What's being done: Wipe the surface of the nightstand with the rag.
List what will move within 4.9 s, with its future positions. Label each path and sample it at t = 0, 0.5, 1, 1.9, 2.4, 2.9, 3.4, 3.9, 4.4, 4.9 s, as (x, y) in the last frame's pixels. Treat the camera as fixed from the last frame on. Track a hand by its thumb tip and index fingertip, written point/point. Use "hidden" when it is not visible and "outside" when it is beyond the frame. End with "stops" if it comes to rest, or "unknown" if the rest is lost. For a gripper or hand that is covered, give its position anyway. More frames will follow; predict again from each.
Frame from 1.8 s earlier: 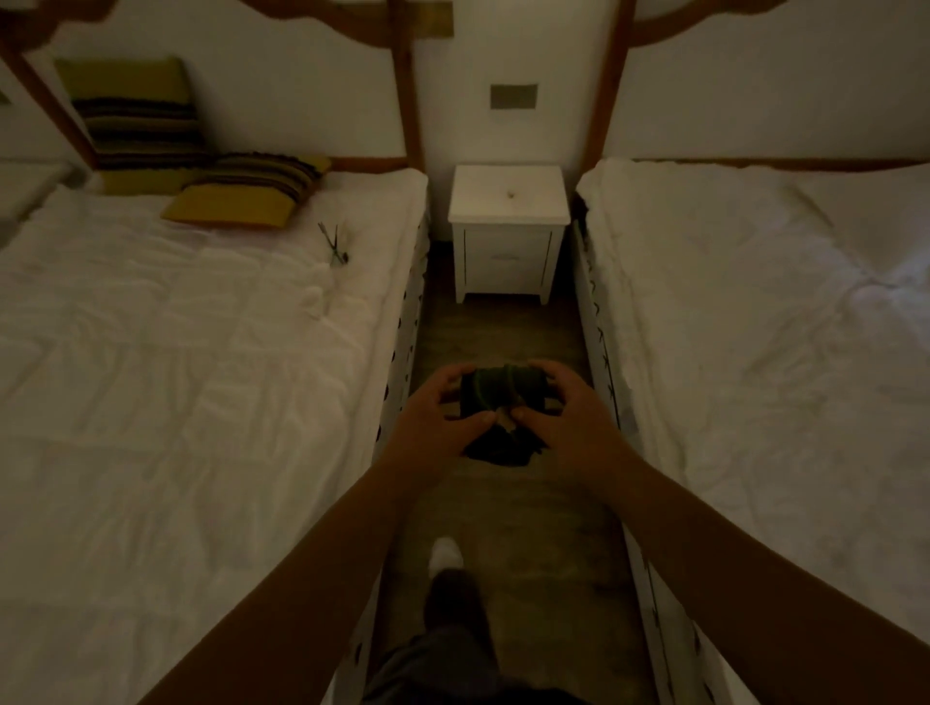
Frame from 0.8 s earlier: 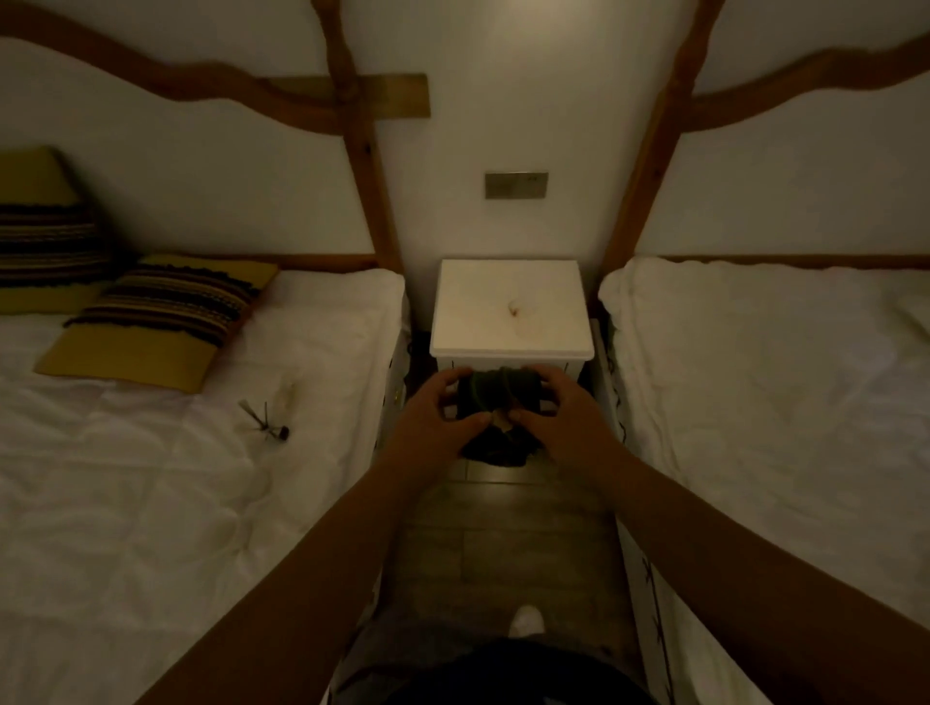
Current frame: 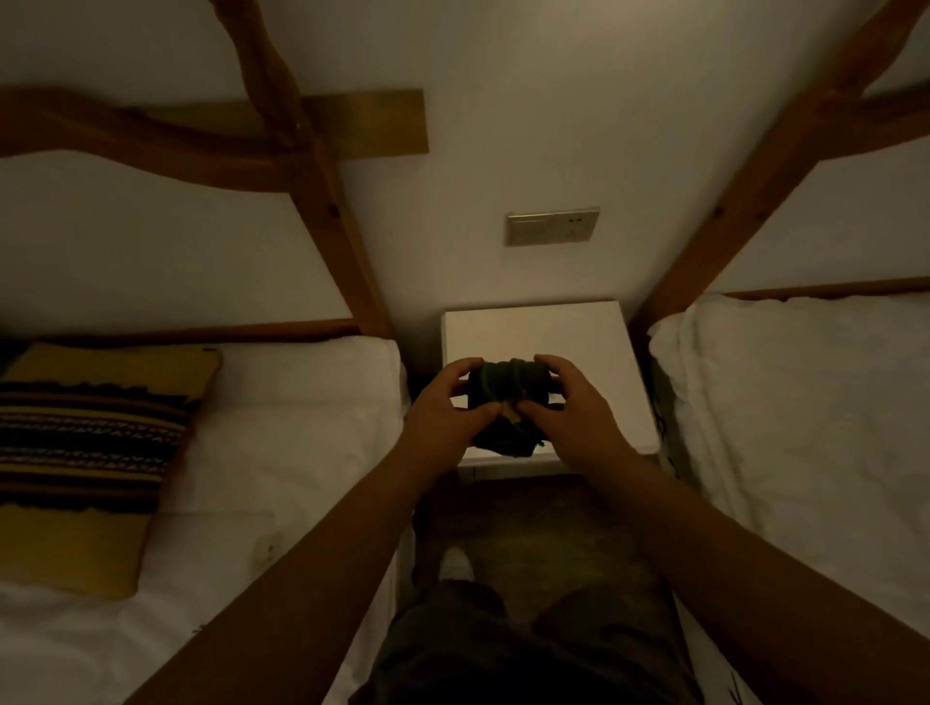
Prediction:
dark green rag: (509, 400) (485, 358) (493, 351) (588, 346) (490, 352) (551, 361) (611, 353) (520, 386) (562, 392) (601, 408)
left hand: (499, 403)/(484, 358) (479, 367)/(474, 339) (486, 375)/(473, 354) (492, 424)/(476, 397) stops
right hand: (516, 401)/(533, 355) (492, 366)/(489, 337) (494, 370)/(492, 340) (574, 356)/(585, 336) (495, 360)/(486, 345) (551, 371)/(548, 353) (607, 364)/(609, 348) (521, 393)/(517, 379) (562, 402)/(566, 381) (594, 422)/(602, 398)

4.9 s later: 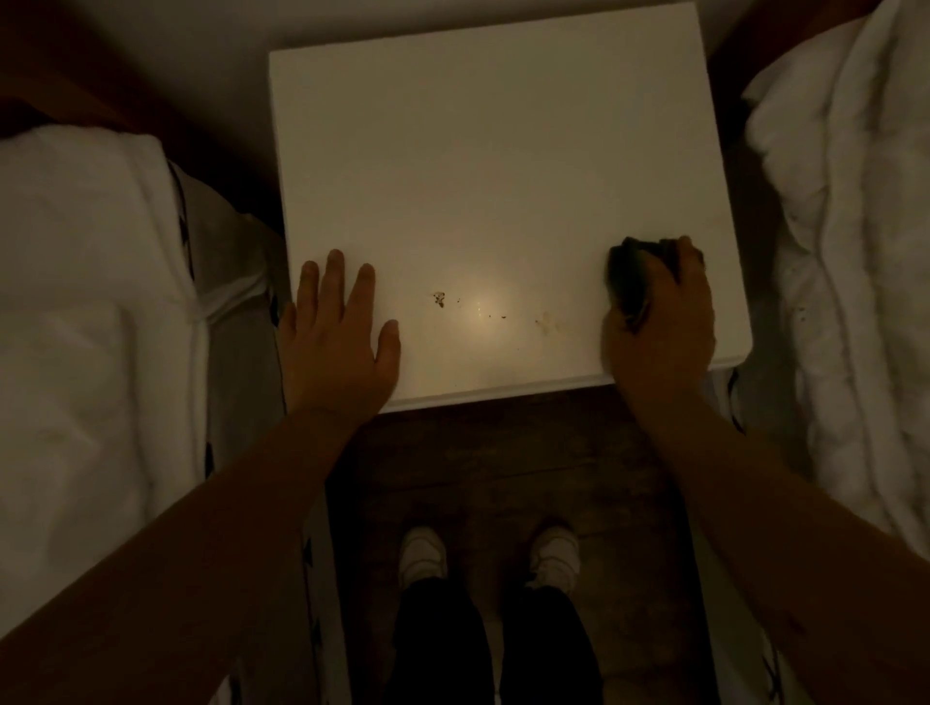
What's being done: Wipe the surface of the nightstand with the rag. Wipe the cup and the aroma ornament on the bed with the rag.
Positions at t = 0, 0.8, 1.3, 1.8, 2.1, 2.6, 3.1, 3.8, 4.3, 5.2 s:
dark green rag: (636, 276) (497, 349) (398, 282) (533, 198) (424, 394) (587, 328) (314, 374) (318, 168) (368, 410) outside
left hand: (388, 321)/(359, 268) (390, 325)/(362, 272) (396, 323)/(357, 274) (390, 324)/(363, 280) (379, 323)/(363, 280) (364, 338)/(358, 301) (335, 400)/(289, 346) (384, 415)/(295, 346) (360, 416)/(322, 371) outside
right hand: (618, 308)/(641, 253) (507, 383)/(489, 329) (389, 294)/(376, 263) (511, 235)/(547, 168) (438, 421)/(415, 381) (556, 350)/(603, 294) (332, 405)/(318, 355) (307, 201)/(327, 131) (367, 436)/(344, 384) outside

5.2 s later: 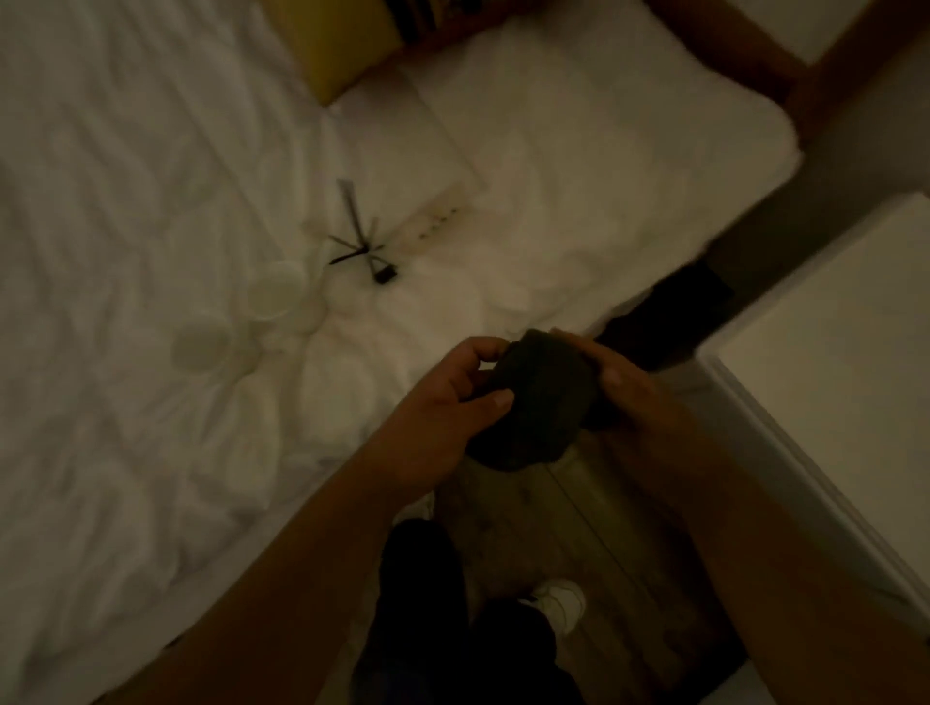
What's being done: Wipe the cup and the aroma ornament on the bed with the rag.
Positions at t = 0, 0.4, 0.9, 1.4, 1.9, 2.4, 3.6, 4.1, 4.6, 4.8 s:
dark green rag: (535, 400) (304, 396) (184, 345) (200, 334) (166, 369) (157, 329) (63, 342) (150, 258) (10, 313) (94, 305)
white ceramic cup: (208, 349) (208, 349) (193, 344) (178, 340) (155, 395) (116, 399) hidden (90, 337) (128, 391) (104, 378)
left hand: (508, 399)/(521, 366) (248, 387)/(268, 362) (233, 372)/(171, 316) (238, 383)/(161, 320) (199, 410)/(132, 352) (68, 404)/(105, 364) (53, 349)/(117, 323) (43, 361)/(136, 324) (139, 379)/(102, 326) (98, 411)/(51, 341)
right hand: (571, 366)/(551, 331) (314, 404)/(332, 355) (191, 361)/(175, 317) (199, 364)/(207, 352) (160, 351)/(150, 332) (135, 333)/(155, 311) (41, 369)/(71, 298) (112, 274)/(162, 249) outside (83, 321)/(88, 298)

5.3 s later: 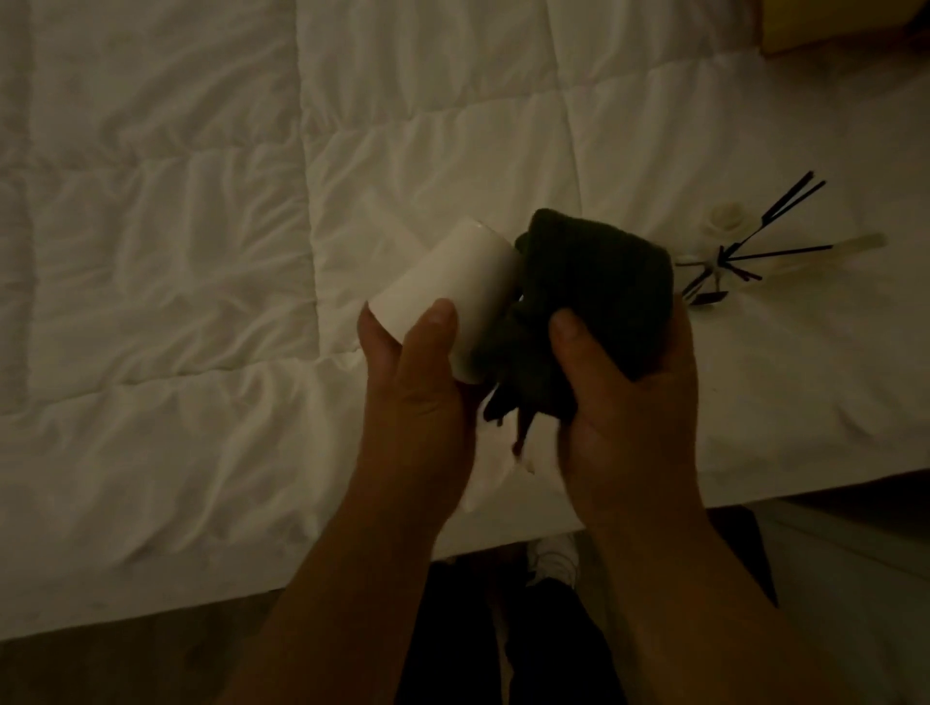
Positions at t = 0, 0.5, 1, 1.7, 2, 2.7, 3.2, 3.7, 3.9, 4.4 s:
dark green rag: (581, 302) (592, 281) (686, 368) (633, 296) (627, 364) (668, 293) (676, 307) (674, 237) (661, 244) (744, 270)
white ceramic cup: (448, 291) (484, 271) (452, 269) stops
white ceramic cup: (590, 252) (590, 252) (590, 252) (633, 353) (608, 394) (640, 377) (606, 311) (631, 345) (664, 345) (630, 282)
left hand: (447, 311)/(411, 264) (493, 283)/(440, 207) (504, 318)/(470, 197) (669, 361)/(634, 227) (648, 411)/(658, 276) (648, 392)/(613, 253) (559, 285)/(579, 274) (617, 308)/(605, 289) (588, 330)/(586, 289) (586, 270)/(580, 270)
right hand: (565, 304)/(608, 248) (581, 290)/(596, 241) (699, 377)/(687, 320) (629, 307)/(641, 246) (601, 353)/(611, 352) (667, 295)/(665, 259) (672, 300)/(668, 262) (648, 234)/(693, 189) (653, 246)/(649, 220) (697, 289)/(808, 226)

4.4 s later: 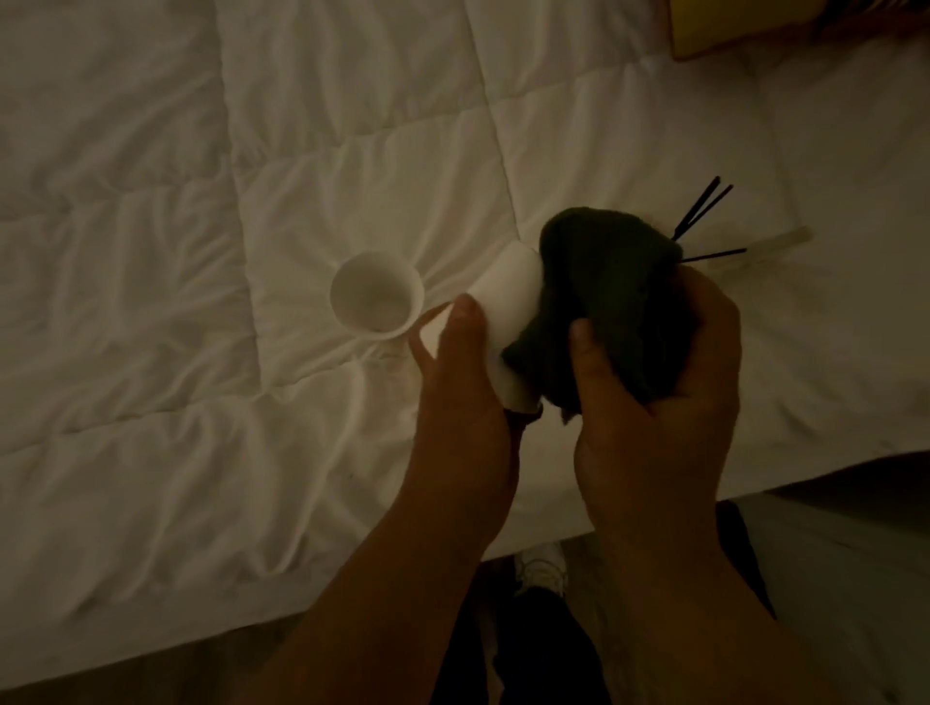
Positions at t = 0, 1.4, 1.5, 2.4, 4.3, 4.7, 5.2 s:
dark green rag: (607, 298) (789, 389) (804, 377) (802, 295) (715, 351) (858, 236) (751, 335)
white ceramic cup: (497, 317) (534, 275) (513, 281) stops
reed diffuser with white rose: (683, 240) (683, 240) (683, 240) (685, 273) hidden (750, 259) (797, 272)
left hand: (474, 301)/(492, 293) (579, 309)/(532, 236) (584, 311)/(523, 223) (661, 279)/(650, 259) unknown
right hand: (570, 317)/(656, 253) (811, 382)/(809, 339) (828, 371)/(827, 328) (817, 301)/(841, 253) (745, 298)/(683, 299) (808, 283)/(850, 246) (808, 245)/(709, 244)

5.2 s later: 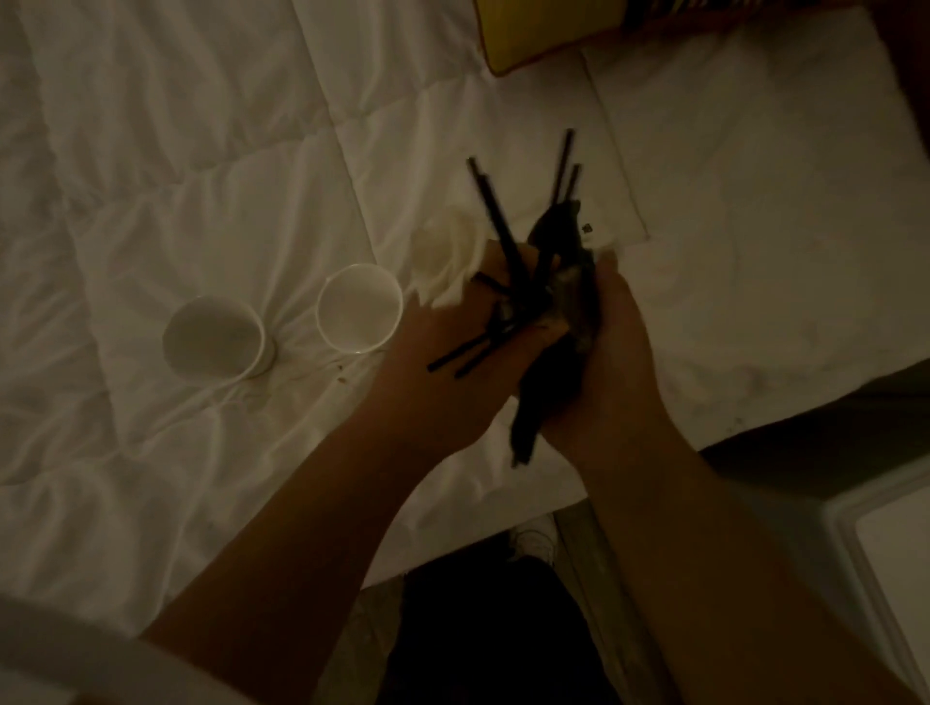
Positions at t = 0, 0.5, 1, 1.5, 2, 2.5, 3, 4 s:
dark green rag: (559, 349) (519, 353) (689, 292) (763, 234) (752, 196) (627, 226) (630, 235) (675, 258)
reed diffuser with white rose: (541, 302) (468, 261) (482, 277) (492, 278) stops
small white no-smoking sign: (593, 233) (593, 233) (593, 233) (593, 233) (710, 223) (706, 279) (711, 298) (732, 227)
left hand: (545, 305)/(550, 267) (474, 259)/(461, 250) (497, 286)/(485, 260) (599, 262)/(571, 221) (663, 282)/(605, 246) (618, 264)/(646, 252) (575, 230)/(653, 221) (643, 251)/(617, 212)
right hand: (590, 262)/(518, 263) (536, 324)/(509, 312) (738, 264)/(677, 252) (827, 194)/(752, 189) (744, 223)/(745, 184) (637, 248)/(639, 228) (629, 271)/(627, 211) (684, 226)/(663, 217)

